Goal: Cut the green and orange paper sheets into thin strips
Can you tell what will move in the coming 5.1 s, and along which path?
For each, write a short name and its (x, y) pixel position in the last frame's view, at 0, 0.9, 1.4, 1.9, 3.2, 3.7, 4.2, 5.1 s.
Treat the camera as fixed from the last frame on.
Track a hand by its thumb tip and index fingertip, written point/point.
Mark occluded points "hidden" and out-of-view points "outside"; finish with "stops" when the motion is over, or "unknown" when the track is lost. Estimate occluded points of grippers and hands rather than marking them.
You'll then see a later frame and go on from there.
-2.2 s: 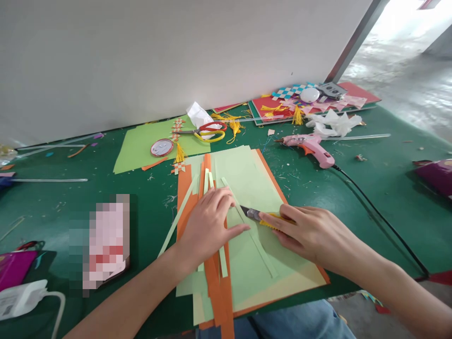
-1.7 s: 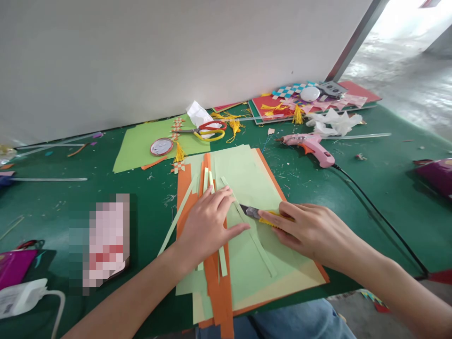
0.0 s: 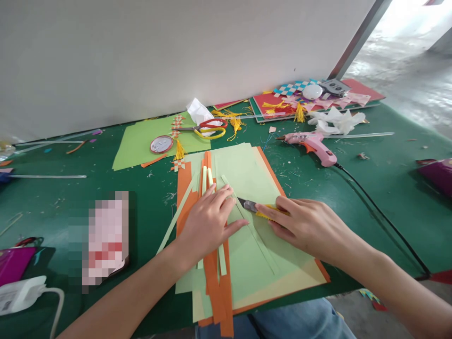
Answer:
yellow utility knife: (268, 212) (267, 213) (269, 215) (269, 214) (261, 200) (261, 196) (258, 183) (271, 185)
light green paper strip: (248, 224) (248, 227) (255, 236) (255, 236) (255, 236) (255, 236) (256, 237) (232, 210)
light green paper strip: (221, 248) (221, 248) (221, 248) (221, 248) (221, 248) (221, 248) (221, 248) (212, 230)
left hand: (249, 223)/(236, 201) (251, 228)/(240, 209) (244, 228)/(236, 208) (244, 228)/(236, 209) (245, 228)/(235, 212) (244, 229)/(235, 211) (244, 229)/(235, 210) (201, 182)/(207, 177)
right hand: (273, 218)/(258, 207) (273, 218)/(258, 207) (274, 223)/(259, 211) (275, 221)/(259, 209) (263, 206)/(251, 196) (262, 200)/(249, 192) (262, 187)/(253, 176) (240, 213)/(227, 199)

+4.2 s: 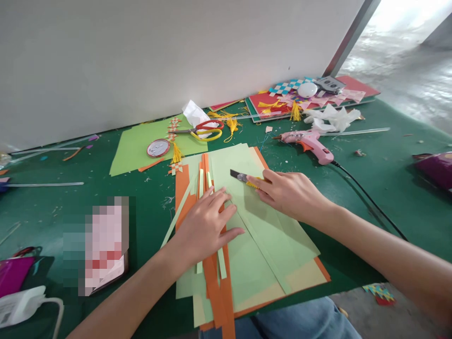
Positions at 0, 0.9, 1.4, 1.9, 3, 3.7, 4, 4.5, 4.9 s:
yellow utility knife: (256, 185) (267, 193) stops
light green paper strip: (256, 238) (231, 212) (228, 216) (228, 216) (225, 196) (235, 200) (231, 201) (227, 194) (225, 193)
light green paper strip: (220, 251) (210, 235) (209, 240) (212, 237) (220, 228) (228, 230) (235, 233) (229, 233) (229, 233)
left hand: (244, 231)/(234, 212) (199, 186)/(205, 180) (203, 190)/(210, 186) (202, 195)/(214, 197) (200, 195)/(209, 187) (219, 209)/(231, 202) (232, 224)/(236, 222) (241, 233)/(238, 223) (246, 240)/(237, 229)
right hand: (260, 188)/(251, 177) (238, 215)/(225, 202) unknown

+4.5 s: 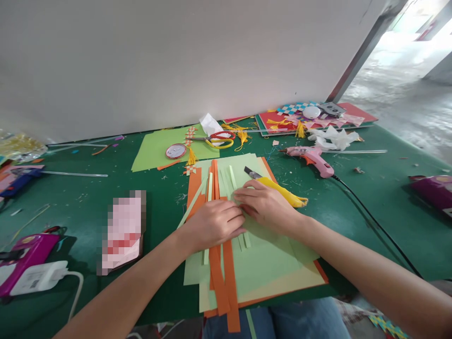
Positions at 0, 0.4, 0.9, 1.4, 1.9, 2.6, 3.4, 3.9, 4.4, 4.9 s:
light green paper strip: (236, 195) (234, 194) (234, 192) (235, 200) (241, 197) (245, 262) (239, 266) (241, 273) stops
left hand: (247, 229)/(244, 221) (251, 236)/(243, 226) (246, 230)/(240, 233) (233, 212)/(232, 213) (234, 206)/(237, 204) (242, 205)/(251, 225) (239, 205)/(238, 215) (240, 207)/(237, 215) (244, 212)/(240, 223) (244, 212)/(241, 223)
right hand: (242, 203)/(235, 205) (240, 202)/(231, 197) (242, 212)/(230, 195) (249, 242)/(234, 205) (256, 197)/(247, 200) (259, 194)/(263, 204) (238, 214)/(250, 216) (236, 218)/(246, 221) (240, 207)/(248, 212) (240, 208)/(246, 213)

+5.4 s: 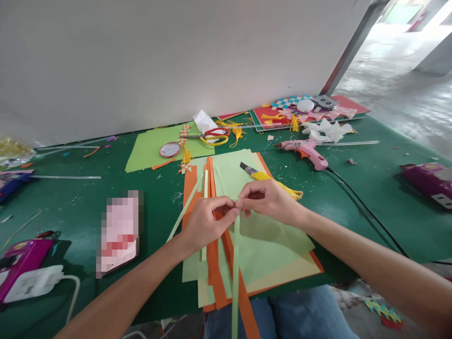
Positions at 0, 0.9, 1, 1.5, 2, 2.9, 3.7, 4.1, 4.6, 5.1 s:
light green paper strip: (236, 266) (237, 267) (237, 267) (236, 265) (237, 267) (236, 251) (226, 259) (226, 259) (226, 255) (229, 241)
right hand: (236, 208)/(241, 210) (236, 206)/(240, 210) (236, 206)/(240, 210) (242, 189)/(241, 202) (237, 203)/(244, 207) (244, 187)/(250, 192) (238, 195)/(242, 200) (239, 200)/(243, 206) (237, 199)/(245, 205) (241, 191)/(249, 197)

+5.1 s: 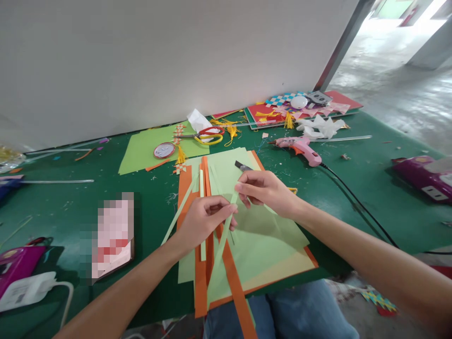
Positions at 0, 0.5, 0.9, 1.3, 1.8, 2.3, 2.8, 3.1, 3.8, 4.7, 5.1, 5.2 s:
light green paper strip: (222, 241) (226, 224) (227, 220) (250, 180) (245, 189) (222, 216) (221, 225) (216, 232) (221, 223) (226, 211) (224, 215) (233, 209)
left hand: (239, 208)/(236, 218) (239, 209)/(236, 219) (239, 208)/(235, 218) (239, 208)/(236, 219) (238, 210)/(239, 220) (231, 210)/(230, 221) (233, 214)/(231, 222) (232, 217)/(226, 226) (232, 216)/(225, 226) (230, 207)/(227, 219) (233, 209)/(231, 219) (235, 209)/(233, 218)
right hand: (234, 191)/(243, 196) (241, 178)/(252, 190) (236, 186)/(247, 197) (259, 156)/(266, 171) (250, 165)/(259, 178) (237, 199)/(240, 197) (242, 207)/(242, 208) (252, 197)/(252, 199) (264, 195)/(263, 196) (258, 172)/(253, 183) (252, 182)/(252, 193) (256, 173)/(264, 186)

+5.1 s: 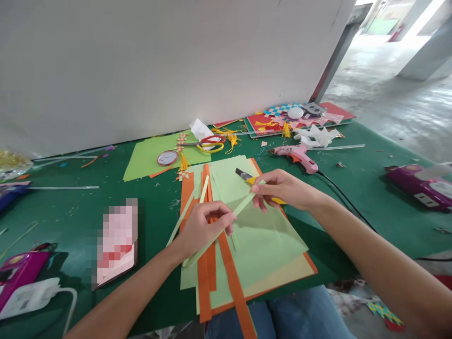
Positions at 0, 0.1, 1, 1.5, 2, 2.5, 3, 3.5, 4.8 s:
yellow utility knife: (263, 189) (263, 189) (263, 189) (263, 189) (263, 189) (263, 189) (260, 185) (287, 233) (286, 237)
light green paper strip: (226, 220) (235, 215) (231, 199) stops
left hand: (235, 214)/(233, 225) (236, 215)/(234, 224) (227, 209)/(231, 207) (229, 213)/(235, 213) (233, 218)/(240, 216) (236, 222)/(237, 217) (239, 226)/(236, 222) (237, 222)/(236, 223) (237, 222)/(237, 222)
right hand: (253, 189)/(253, 199) (256, 181)/(264, 193) (266, 210)/(260, 201) (244, 229)/(232, 228) (249, 236)/(240, 233) (262, 231)/(246, 224) (264, 190)/(255, 184) (298, 241)/(271, 231) (293, 249)/(268, 237)

